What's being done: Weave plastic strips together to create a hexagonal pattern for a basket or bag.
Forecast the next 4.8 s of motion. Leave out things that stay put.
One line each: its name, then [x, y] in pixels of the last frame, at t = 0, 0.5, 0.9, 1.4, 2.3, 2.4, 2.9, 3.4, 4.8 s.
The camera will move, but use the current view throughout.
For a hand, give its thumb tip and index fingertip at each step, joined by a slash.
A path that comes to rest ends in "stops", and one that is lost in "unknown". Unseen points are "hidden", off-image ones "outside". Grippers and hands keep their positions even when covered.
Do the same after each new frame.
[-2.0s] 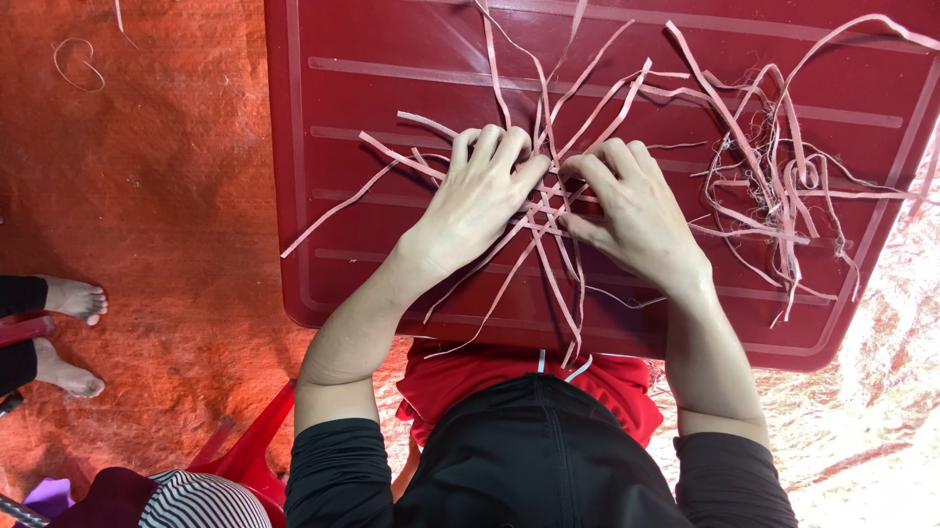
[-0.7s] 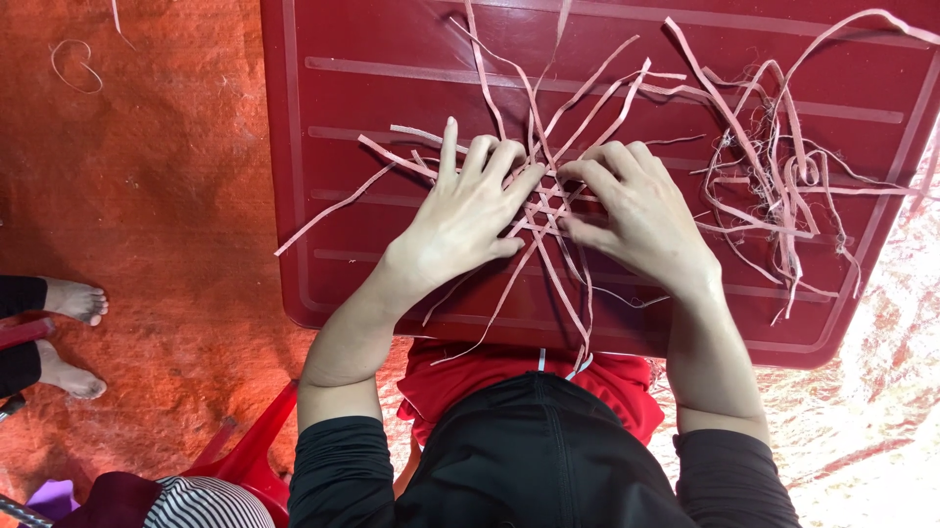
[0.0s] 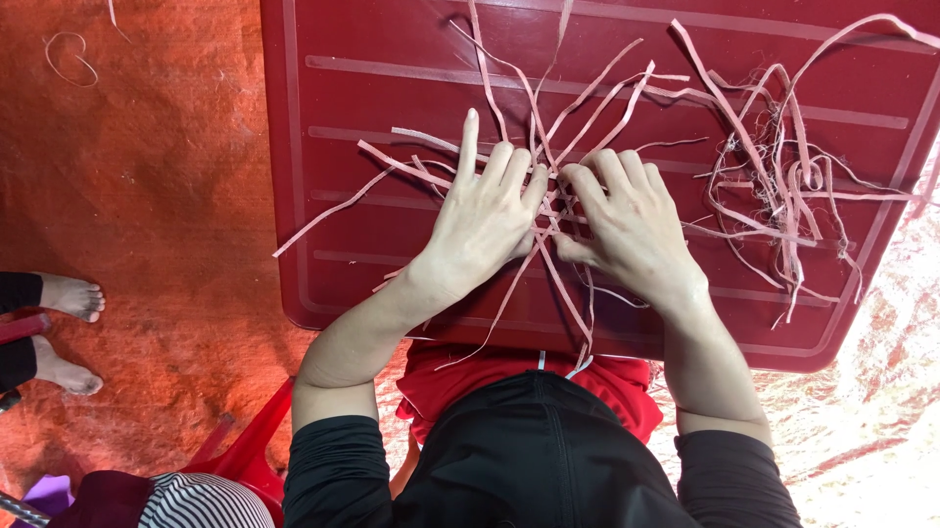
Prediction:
pink hexagonal woven lattice: [546, 202] [547, 200] [548, 199] [548, 200] [540, 189] [538, 190] [535, 183] [526, 173] [538, 127]
left hand: [519, 210]/[539, 166] [519, 206]/[537, 166] [522, 204]/[537, 165] [522, 197]/[536, 165] [488, 191]/[479, 172] [491, 199]/[477, 180] [482, 181]/[469, 175] [477, 163]/[466, 158] [493, 203]/[471, 194]
right hand: [558, 237]/[571, 175] [560, 233]/[569, 170] [559, 229]/[571, 168] [556, 229]/[573, 167] [593, 194]/[595, 160] [600, 190]/[602, 168] [606, 191]/[610, 177] [594, 194]/[596, 177] [585, 190]/[589, 169]

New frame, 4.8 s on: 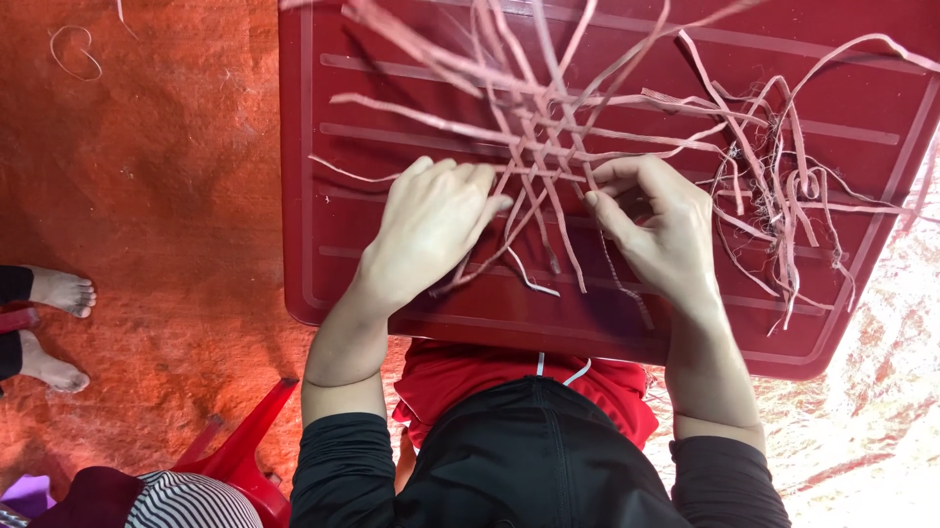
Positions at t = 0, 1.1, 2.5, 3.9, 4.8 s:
pink hexagonal woven lattice: [548, 132] [548, 190] stops
left hand: [501, 204]/[479, 195] [481, 184]/[494, 170] [505, 221]/[520, 177] [507, 212]/[526, 172] [508, 209]/[525, 173]
right hand: [592, 194]/[596, 174] [740, 345]/[714, 275] [570, 225]/[579, 209] [563, 208]/[557, 176] [563, 211]/[556, 178]

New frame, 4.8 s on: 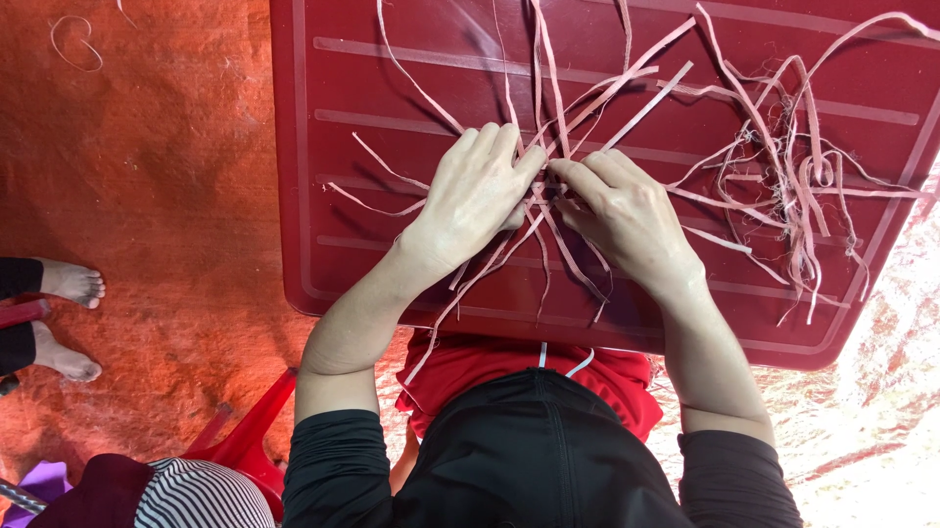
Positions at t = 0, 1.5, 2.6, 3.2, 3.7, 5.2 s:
long pink plastic strip: hidden [762, 119] [613, 174] [572, 79] [584, 80] [598, 173]
left hand: [507, 203]/[523, 166] [520, 201]/[534, 176] [559, 179]/[586, 145] [376, 35]/[412, 21] [440, 72]/[453, 34] [459, 118]/[471, 128]
right hand: [563, 204]/[555, 171] [753, 116]/[770, 122] [644, 206]/[641, 184] [754, 142]/[759, 134] [901, 155]/[939, 155] [743, 133]/[736, 151]

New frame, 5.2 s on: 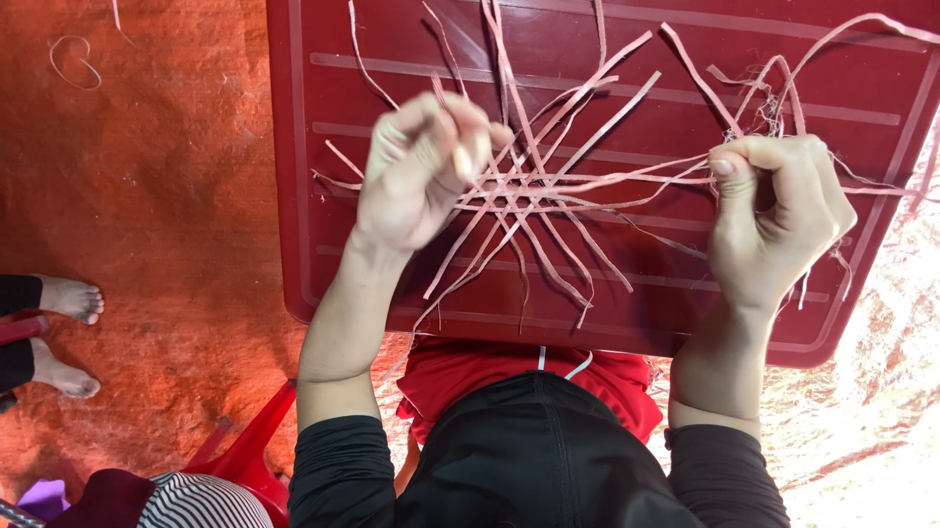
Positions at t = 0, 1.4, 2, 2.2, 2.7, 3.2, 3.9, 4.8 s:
pink hexagonal woven lattice: [511, 191] [511, 191] [511, 191] [511, 191] [520, 196] [525, 199] [528, 204] [532, 206]
long pink plastic strip: [587, 183] [587, 149] [738, 111] [679, 108] [561, 96] [593, 93] [629, 89] [534, 151]
left hand: [453, 132]/[465, 141] [499, 102]/[555, 102] [527, 165]/[539, 115] [502, 136]/[509, 113] [514, 152]/[532, 118] [531, 163]/[550, 106] [518, 171]/[525, 174] [554, 179]/[563, 183]
right hand: [725, 143]/[719, 160] [677, 181]/[723, 129] [725, 203]/[720, 172] [675, 194]/[651, 185] [568, 163]/[550, 163] [584, 158]/[565, 155] [595, 153]/[582, 147] [589, 166]/[581, 162]

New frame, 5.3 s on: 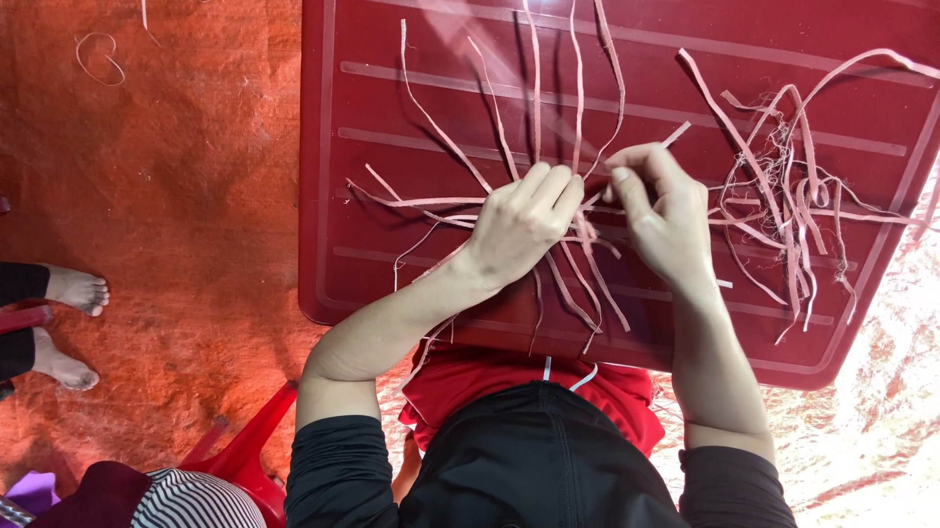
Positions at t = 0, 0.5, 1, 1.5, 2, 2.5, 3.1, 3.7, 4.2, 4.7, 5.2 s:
long pink plastic strip: [566, 147] [648, 107] [655, 104] [564, 157] [561, 156] [564, 163] [560, 160] [565, 160] stops
left hand: [568, 182]/[570, 189] [577, 179]/[574, 181] [582, 178]/[572, 186] [579, 183]/[571, 194] [489, 117]/[533, 76] [473, 165]/[494, 153] [507, 275]/[521, 152] [507, 263]/[502, 152] [514, 278]/[515, 148] [522, 243]/[523, 159] [523, 245]/[532, 163]
right hand: [618, 168]/[606, 165] [640, 152]/[636, 145] [648, 142]/[645, 137] [609, 168]/[603, 164] [613, 173]/[614, 166] [606, 177]/[611, 169] [605, 177]/[612, 170] [622, 173]/[613, 168] [632, 170]/[611, 172] [545, 232]/[570, 165] [552, 234]/[578, 164]

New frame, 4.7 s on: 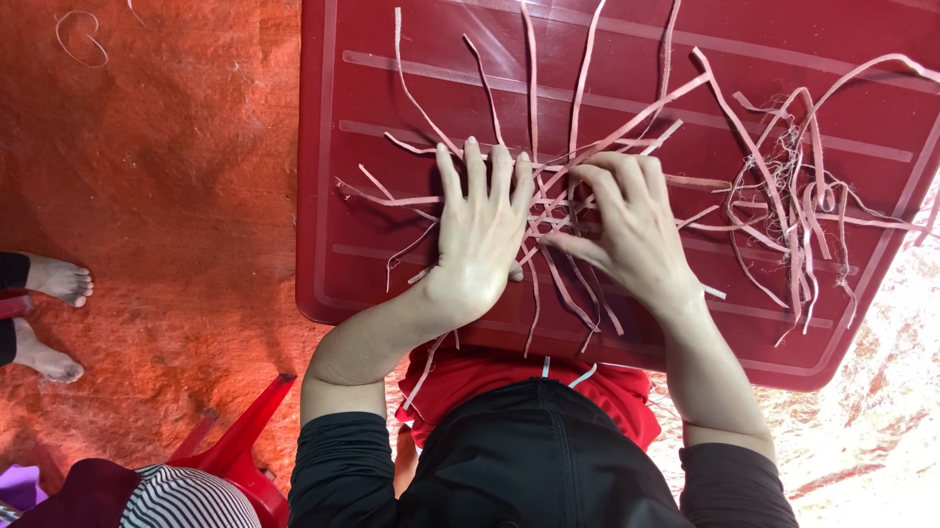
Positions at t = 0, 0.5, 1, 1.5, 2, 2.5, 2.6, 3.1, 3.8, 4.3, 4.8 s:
long pink plastic strip: [570, 169] [573, 168] [576, 176] [577, 179] [574, 180] [569, 185] [569, 186] [564, 191] stops
left hand: [522, 246]/[525, 160] [523, 248]/[535, 164] [505, 206]/[532, 172] [490, 218]/[548, 173] [507, 243]/[540, 182] [511, 243]/[548, 172] [512, 241]/[549, 173] [515, 240]/[547, 178] [535, 190]/[541, 163] [537, 179]/[537, 173] [547, 182]/[547, 171]
right hand: [547, 236]/[574, 169] [554, 237]/[582, 167] [550, 238]/[587, 174] [549, 238]/[583, 182] [549, 238]/[581, 180] [548, 240]/[577, 183] [546, 241]/[575, 185] [550, 243]/[572, 192] [543, 245]/[565, 188] stops

